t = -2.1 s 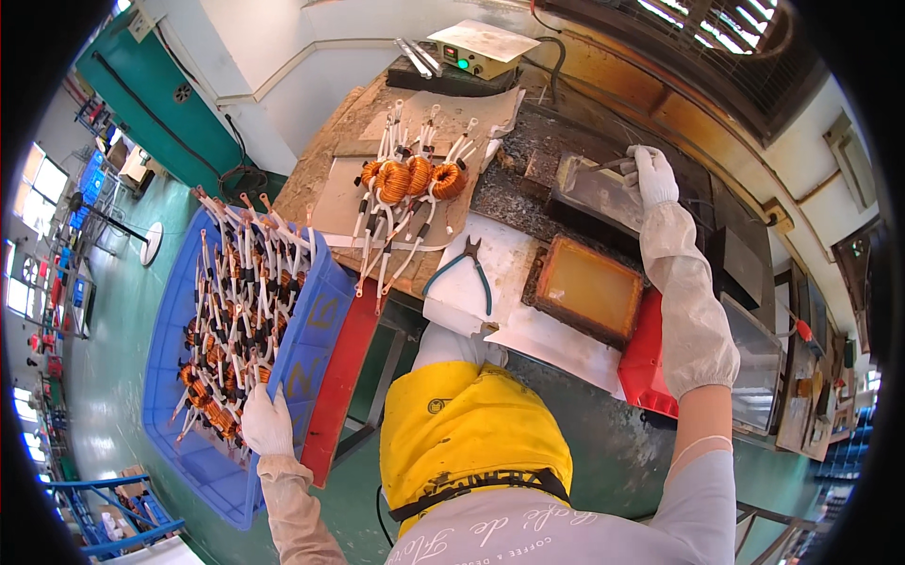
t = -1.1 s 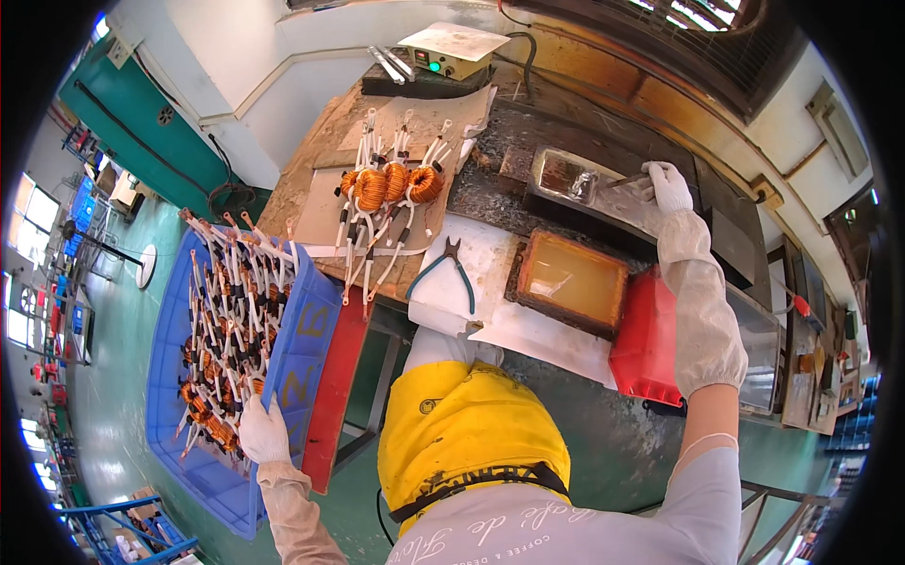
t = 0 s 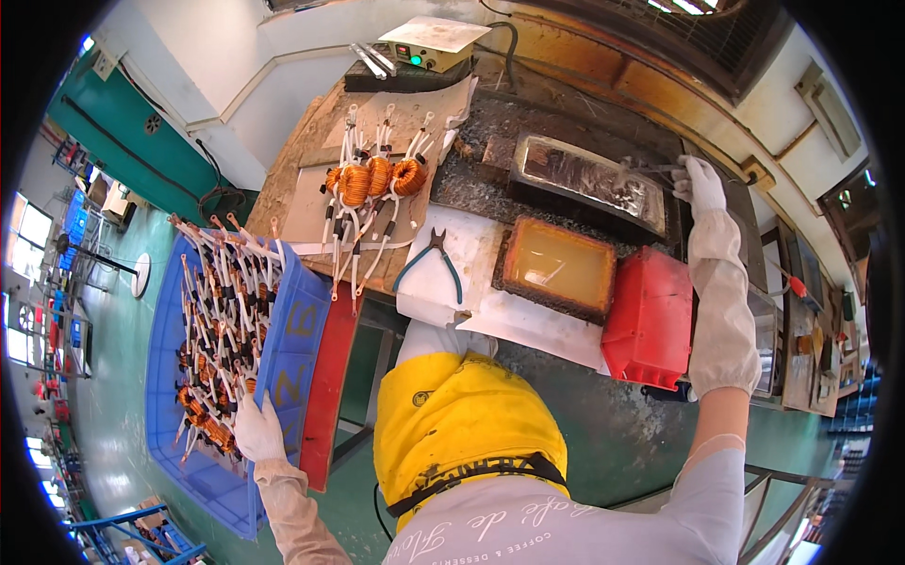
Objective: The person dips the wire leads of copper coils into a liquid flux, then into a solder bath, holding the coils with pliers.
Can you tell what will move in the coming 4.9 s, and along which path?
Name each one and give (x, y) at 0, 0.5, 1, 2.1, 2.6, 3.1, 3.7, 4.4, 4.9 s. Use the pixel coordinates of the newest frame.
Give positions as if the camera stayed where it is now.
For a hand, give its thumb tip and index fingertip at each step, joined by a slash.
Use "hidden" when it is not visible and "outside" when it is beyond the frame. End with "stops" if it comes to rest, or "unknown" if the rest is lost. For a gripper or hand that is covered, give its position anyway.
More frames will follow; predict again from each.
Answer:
thin metal scraper: (656, 169) (571, 142) (591, 147) (656, 193) (671, 181) (653, 181) (656, 205) (667, 203) (684, 214)
right hand: (686, 157)/(679, 159) (597, 121)/(591, 125) (611, 129)/(605, 134) (692, 182)/(685, 186) (708, 165)/(702, 173) (679, 163)/(676, 169) (683, 197)/(680, 201) (698, 202)/(692, 200) (713, 212)/(707, 210)

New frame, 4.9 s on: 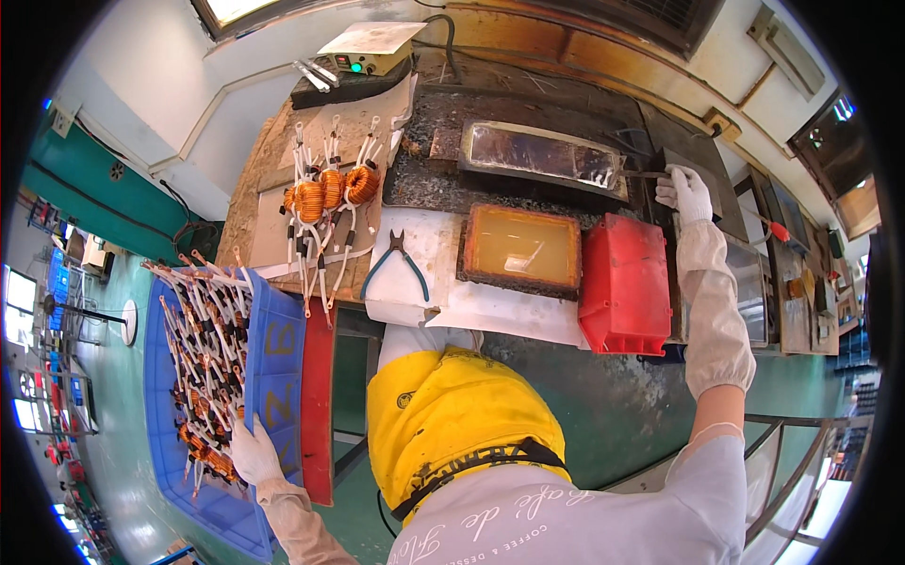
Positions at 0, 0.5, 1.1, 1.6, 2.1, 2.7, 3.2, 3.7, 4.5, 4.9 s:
thin metal scraper: (645, 174) (662, 172) (655, 166) (658, 177) (686, 193) hidden hidden hidden hidden hidden
copper coil with white leads: hidden hidden hidden hidden hidden (184, 449) (184, 449) (188, 440) (130, 428) (357, 424)
left hand: (252, 417)/(244, 425) (252, 419)/(239, 417) (252, 419)/(241, 421) (253, 417)/(243, 423) (253, 417)/(242, 421) (267, 411)/(257, 417) (248, 423)/(244, 421) (208, 438)/(187, 432) (130, 421)/(122, 419) (358, 449)/(341, 434)
right hand: (674, 168)/(668, 166) (692, 164)/(685, 164) (676, 152)/(671, 153) (693, 166)/(686, 168) (705, 181)/(703, 183) (699, 206)/(694, 202) (660, 229)/(653, 221) (661, 245)/(664, 228) (611, 238)/(602, 224) (384, 418)/(378, 381)

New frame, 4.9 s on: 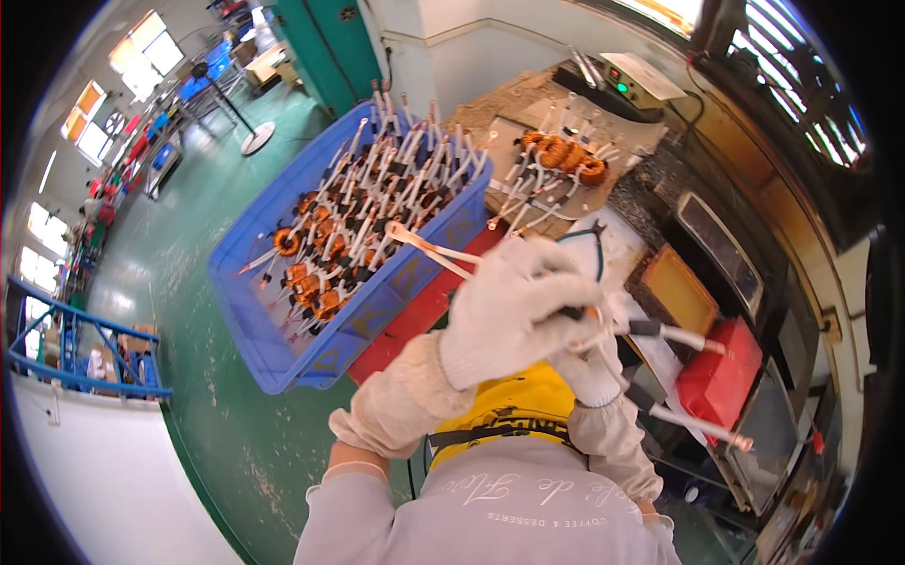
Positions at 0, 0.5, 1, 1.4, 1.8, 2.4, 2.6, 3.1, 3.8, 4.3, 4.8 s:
copper coil with white leads: (577, 308) (647, 315) (636, 323) (628, 329) (628, 333) (640, 330) (653, 335) (684, 344) (750, 348) (737, 339) (734, 340)
left hand: (572, 325)/(587, 298) (529, 274)/(510, 235) (578, 313)/(582, 300) (564, 296)/(586, 280) (561, 297)/(587, 289) (503, 233)/(521, 238) (509, 248)/(523, 258) (553, 291)/(561, 272) (445, 241)/(440, 226) (421, 225)/(408, 229) (415, 226)/(407, 229)
right hand: (548, 334)/(562, 303) (627, 330)/(632, 304) (609, 338)/(622, 314) (594, 339)/(604, 322) (594, 341)/(605, 321) (615, 345)/(617, 331) (623, 351)/(627, 330) (666, 357)/(668, 337) (743, 353)/(742, 346) (729, 343)/(735, 337) (728, 344)/(733, 339)

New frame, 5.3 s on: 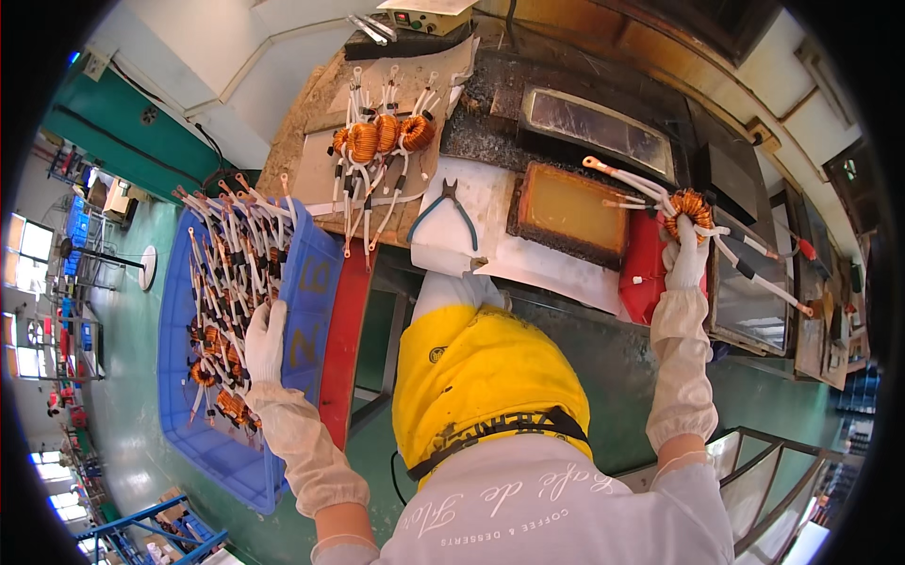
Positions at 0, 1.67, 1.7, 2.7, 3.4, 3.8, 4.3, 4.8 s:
copper coil with white leads: (687, 215) (682, 173) stops
right hand: (680, 217)/(682, 210) (674, 170)/(681, 176) stops

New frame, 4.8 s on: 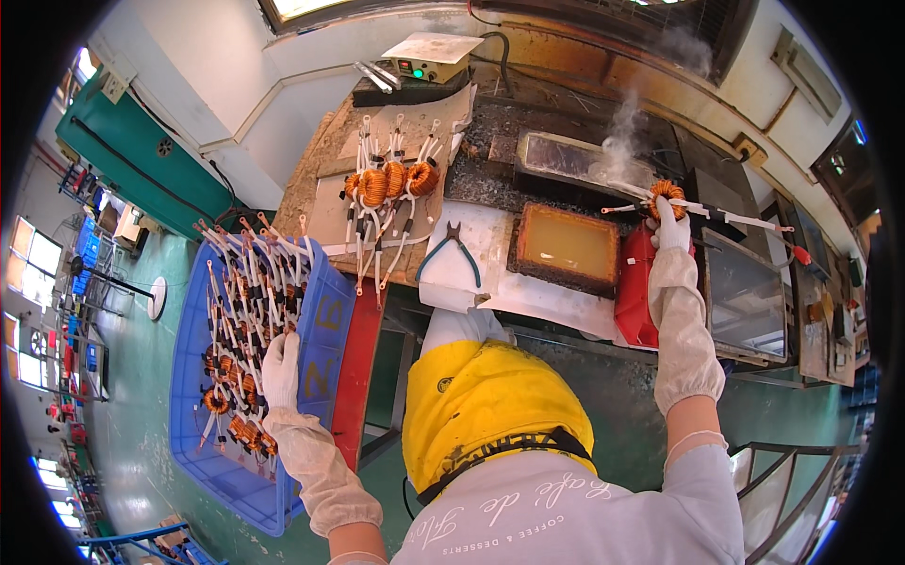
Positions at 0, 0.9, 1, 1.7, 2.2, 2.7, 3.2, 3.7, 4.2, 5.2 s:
copper coil with white leads: (667, 199) (667, 201) (668, 201) (678, 196) (671, 194) (671, 194) (672, 194) (675, 193) (678, 195) (664, 163)
right hand: (660, 197)/(666, 204) (664, 199)/(667, 203) (666, 201)/(667, 204) (668, 195)/(670, 195) (660, 193)/(664, 193) (659, 193)/(662, 194) (660, 193)/(662, 195) (662, 193)/(666, 194) (666, 194)/(670, 198) (657, 173)/(659, 170)

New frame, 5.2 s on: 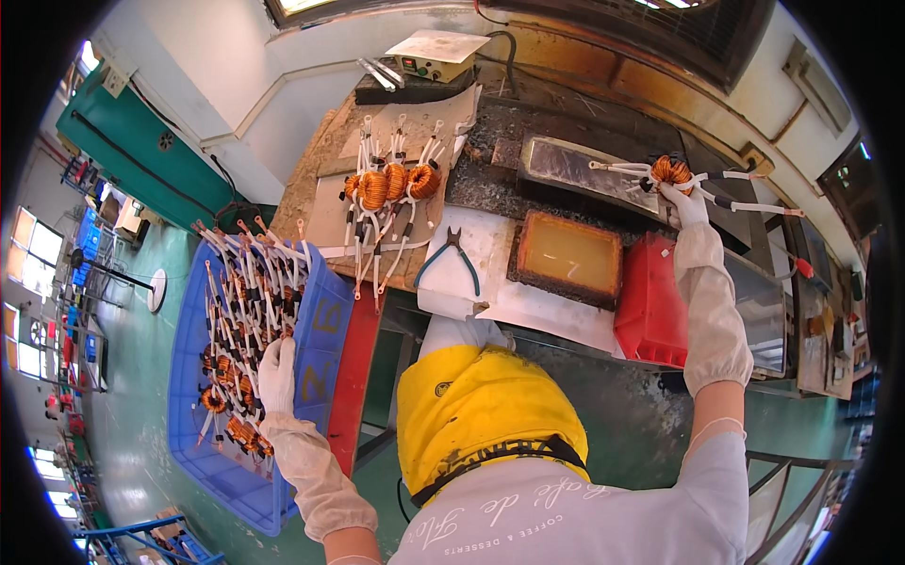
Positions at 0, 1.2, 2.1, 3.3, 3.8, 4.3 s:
copper coil with white leads: (670, 174) (686, 172) (747, 273) (694, 329) (650, 293) (424, 220)
left hand: (286, 341)/(287, 339) (286, 340)/(285, 340) (291, 335)/(291, 324) (640, 325)/(655, 293) (631, 330)/(640, 310) (441, 257)/(438, 247)
right hand: (662, 183)/(665, 180) (678, 183)/(684, 176) (751, 271)/(742, 255) (710, 341)/(699, 327) (670, 313)/(641, 300) (575, 331)/(563, 310)

